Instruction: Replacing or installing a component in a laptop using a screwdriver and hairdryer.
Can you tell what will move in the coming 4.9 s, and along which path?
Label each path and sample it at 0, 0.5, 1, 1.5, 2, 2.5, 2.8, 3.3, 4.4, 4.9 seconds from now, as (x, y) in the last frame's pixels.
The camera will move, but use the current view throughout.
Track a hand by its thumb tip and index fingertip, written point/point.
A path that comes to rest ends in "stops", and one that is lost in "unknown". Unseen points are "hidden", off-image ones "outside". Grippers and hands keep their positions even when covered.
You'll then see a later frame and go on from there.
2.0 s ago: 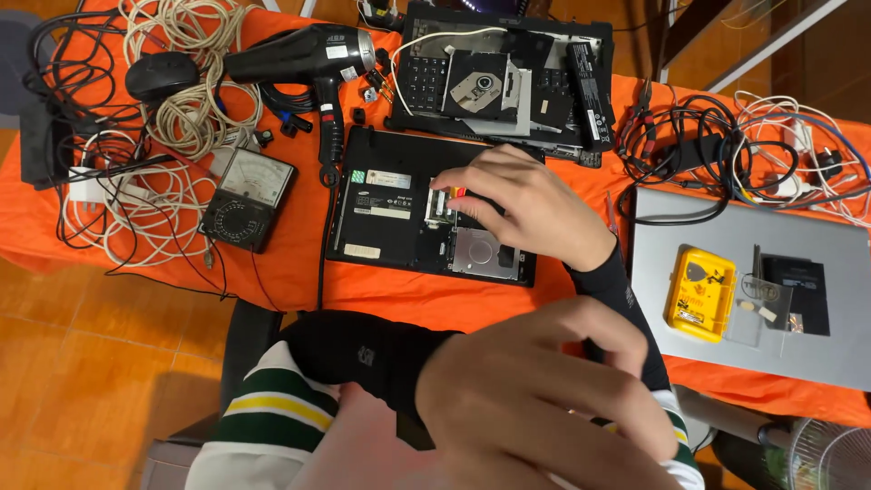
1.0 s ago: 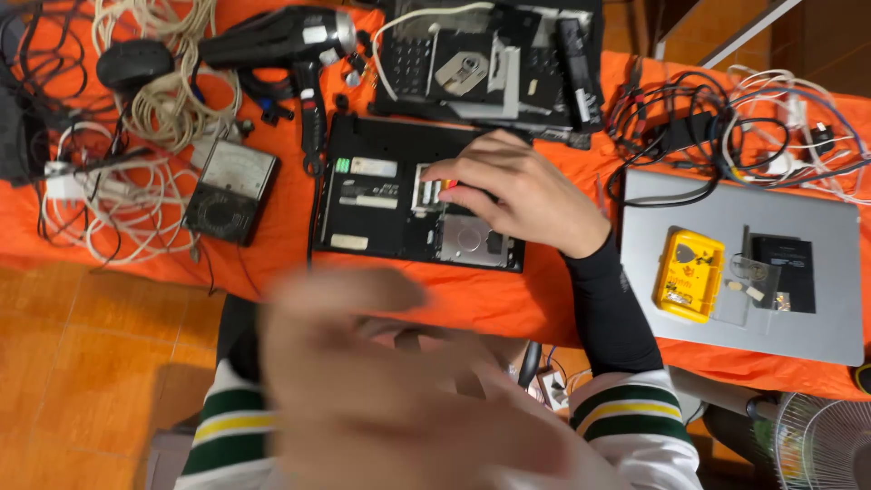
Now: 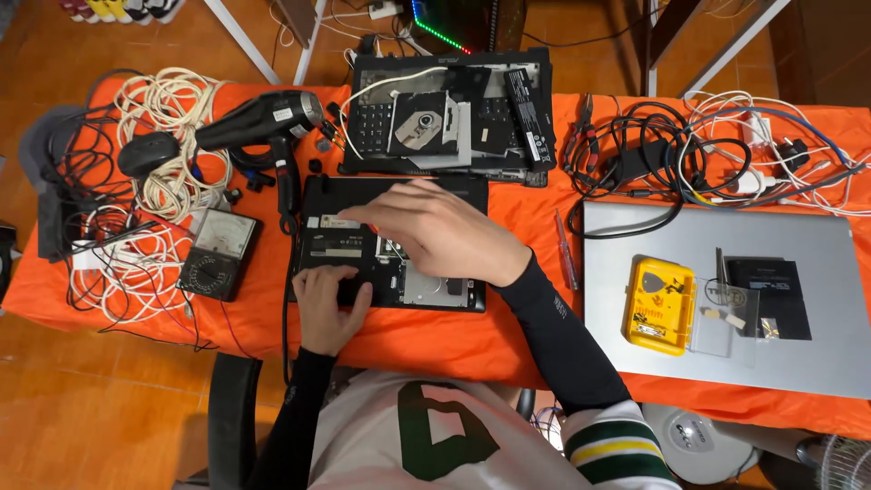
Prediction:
yellow and red screwdriver: (380, 233) (371, 238) (377, 238) (361, 237) (357, 243) (351, 243) (345, 247) (366, 240) (362, 236) (351, 239)
left hand: (366, 286)/(353, 273) (382, 299)/(365, 271) (402, 321)/(397, 295) (402, 312)/(402, 290) (399, 317)/(404, 296) (402, 316)/(401, 299) (398, 313)/(407, 297) (400, 312)/(412, 294) (404, 320)/(417, 301) (407, 319)/(416, 301)
right hand: (389, 237)/(345, 217) (374, 245)/(343, 228) (375, 249)/(354, 234) (365, 250)/(342, 230) (363, 249)/(342, 231) (355, 247)/(336, 228) (357, 252)/(338, 234) (373, 248)/(358, 228) (365, 248)/(356, 228) (354, 248)/(341, 228)

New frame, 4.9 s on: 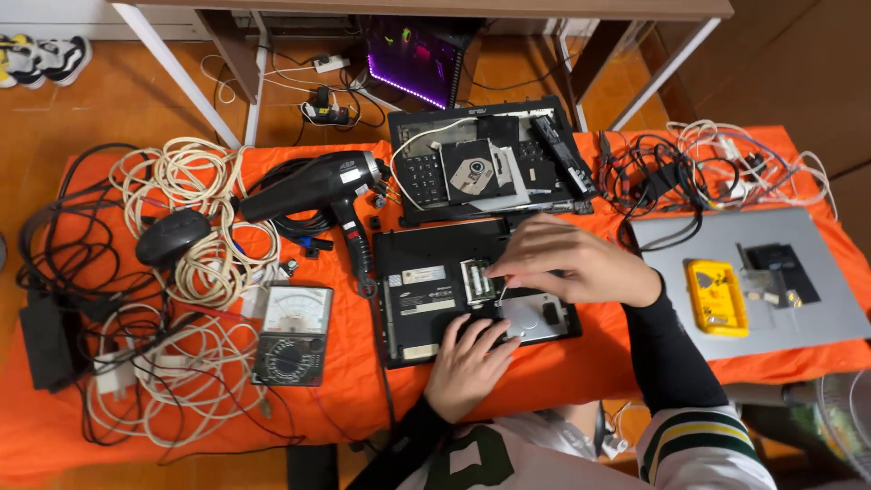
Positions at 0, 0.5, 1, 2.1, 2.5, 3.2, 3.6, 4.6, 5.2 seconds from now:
left hand: (507, 358)/(514, 337) (496, 349)/(490, 343) (496, 354)/(502, 338) stops
right hand: (511, 292)/(492, 274) (518, 294)/(495, 279) (524, 295)/(500, 275) (517, 292)/(495, 277) (520, 289)/(501, 271) (522, 286)/(502, 271) stops

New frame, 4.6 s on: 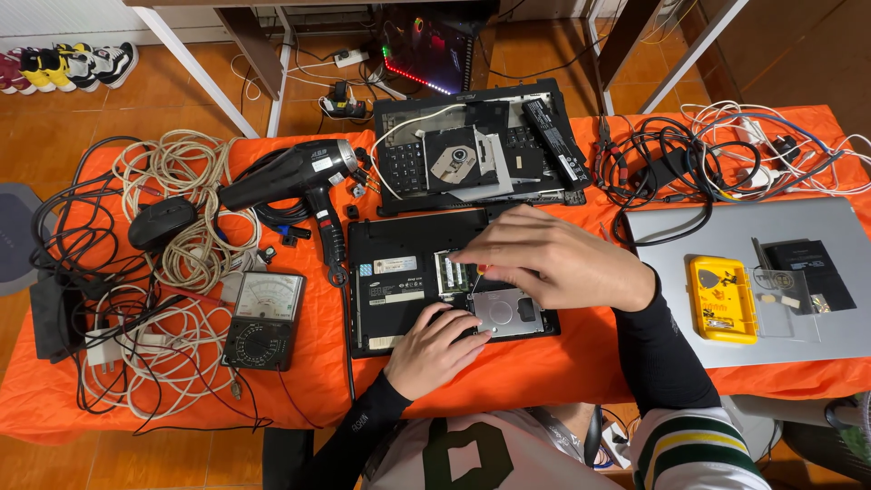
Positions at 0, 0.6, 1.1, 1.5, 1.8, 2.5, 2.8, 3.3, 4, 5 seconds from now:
yellow and red screwdriver: (480, 272) (481, 271) (483, 269) (482, 270) (482, 271) (477, 282) (477, 281) (487, 277) (497, 271) (809, 307)
left hand: (479, 349)/(485, 334) (479, 349)/(485, 333) (478, 349)/(484, 334) (478, 350)/(485, 334) (478, 352)/(484, 336) (477, 355)/(484, 339) (478, 356)/(484, 340) (478, 364)/(486, 346) (482, 364)/(481, 348) (458, 375)/(453, 352)
right hand: (489, 282)/(460, 262) (492, 281)/(462, 256) (492, 283)/(460, 253) (491, 281)/(462, 257) (489, 282)/(461, 259) (487, 291)/(462, 272) (485, 289)/(457, 267) (489, 282)/(476, 255) (495, 282)/(489, 248) outside

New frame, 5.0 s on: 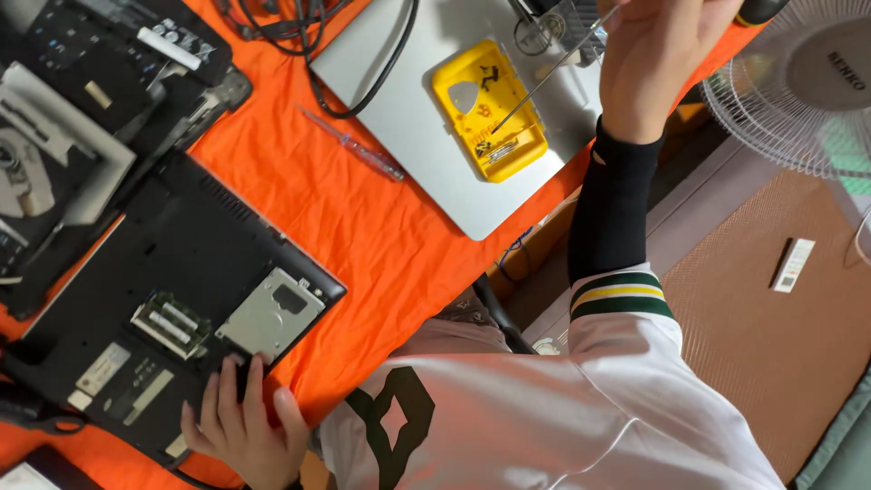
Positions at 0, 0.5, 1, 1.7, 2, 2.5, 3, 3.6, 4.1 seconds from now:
yellow and red screwdriver: (585, 41) (596, 55) (597, 62) (587, 60) (599, 59) (610, 57) (613, 34) (579, 12) (402, 144)
tiny black screw: hidden hidden hidden (470, 148) (483, 144) (492, 144) (495, 135) (437, 116) (313, 262)
left hand: (277, 387)/(258, 364) (283, 389)/(254, 381) (280, 398)/(252, 392) (280, 407)/(252, 399) (279, 406)/(252, 399) (282, 398)/(254, 390) (298, 384)/(257, 373) (341, 356)/(294, 324) (339, 347)/(333, 311)
right hand: outside outside (678, 17)/outside (669, 14)/(633, 8) (673, 20)/(639, 19) (692, 15)/(668, 4) outside outside (451, 86)/(437, 79)

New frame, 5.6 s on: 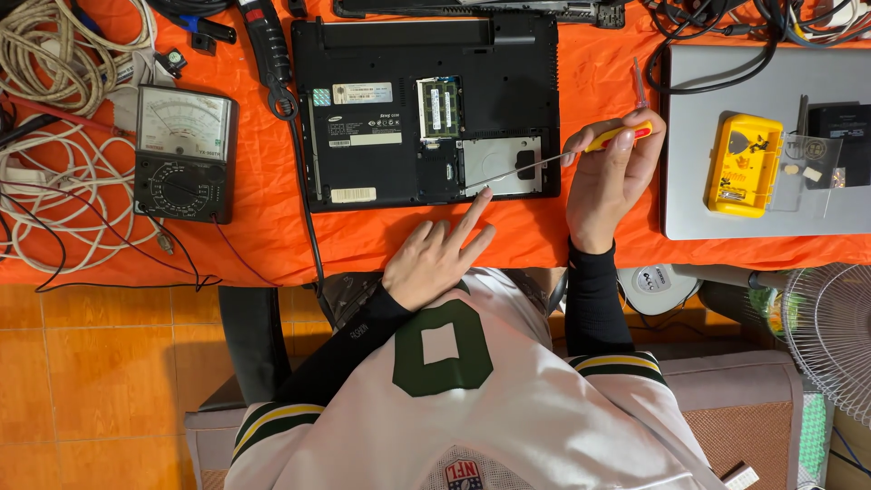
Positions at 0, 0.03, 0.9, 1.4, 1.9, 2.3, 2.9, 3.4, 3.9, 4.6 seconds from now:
yellow and red screwdriver: (565, 157) (565, 156) (567, 155) (564, 158) (567, 159) (520, 178) (510, 180) (514, 168) stops
left hand: (451, 240)/(474, 221) (451, 240)/(474, 221) (451, 235)/(475, 217) (450, 236)/(474, 216) (450, 233)/(475, 213) (454, 233)/(477, 211) (462, 242)/(481, 209) (457, 237)/(480, 205) (458, 241)/(480, 202) (459, 235)/(480, 197)
right hand: (628, 131)/(622, 127) (629, 131)/(622, 127) (628, 136)/(626, 130) (616, 143)/(617, 137) (610, 151)/(616, 140) (524, 179)/(524, 135) (504, 177)/(504, 148) (514, 167)/(517, 138) (512, 165)/(515, 140) (507, 169)/(520, 148)

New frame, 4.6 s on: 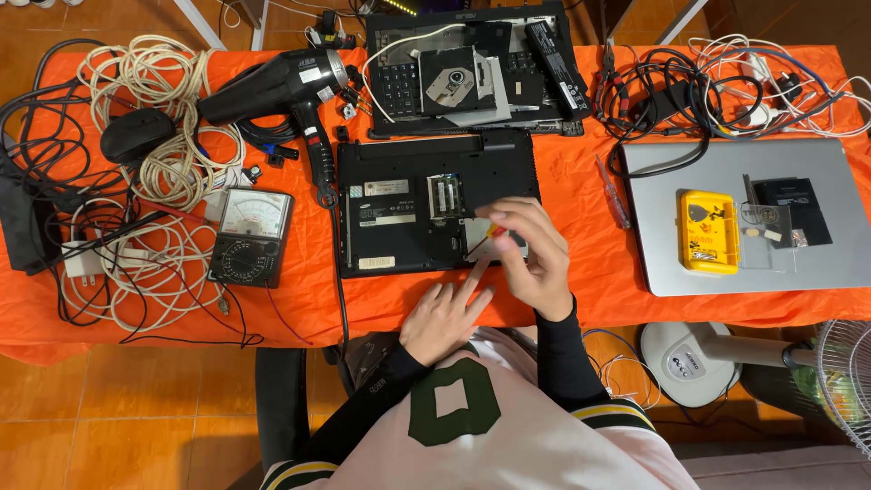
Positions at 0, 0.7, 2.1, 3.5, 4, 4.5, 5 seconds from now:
right hand: (487, 238)/(491, 222) (483, 242)/(492, 225) (481, 246)/(491, 228) (473, 252)/(479, 234) (473, 250)/(481, 236) (479, 249)/(485, 236) (482, 250)/(484, 232)

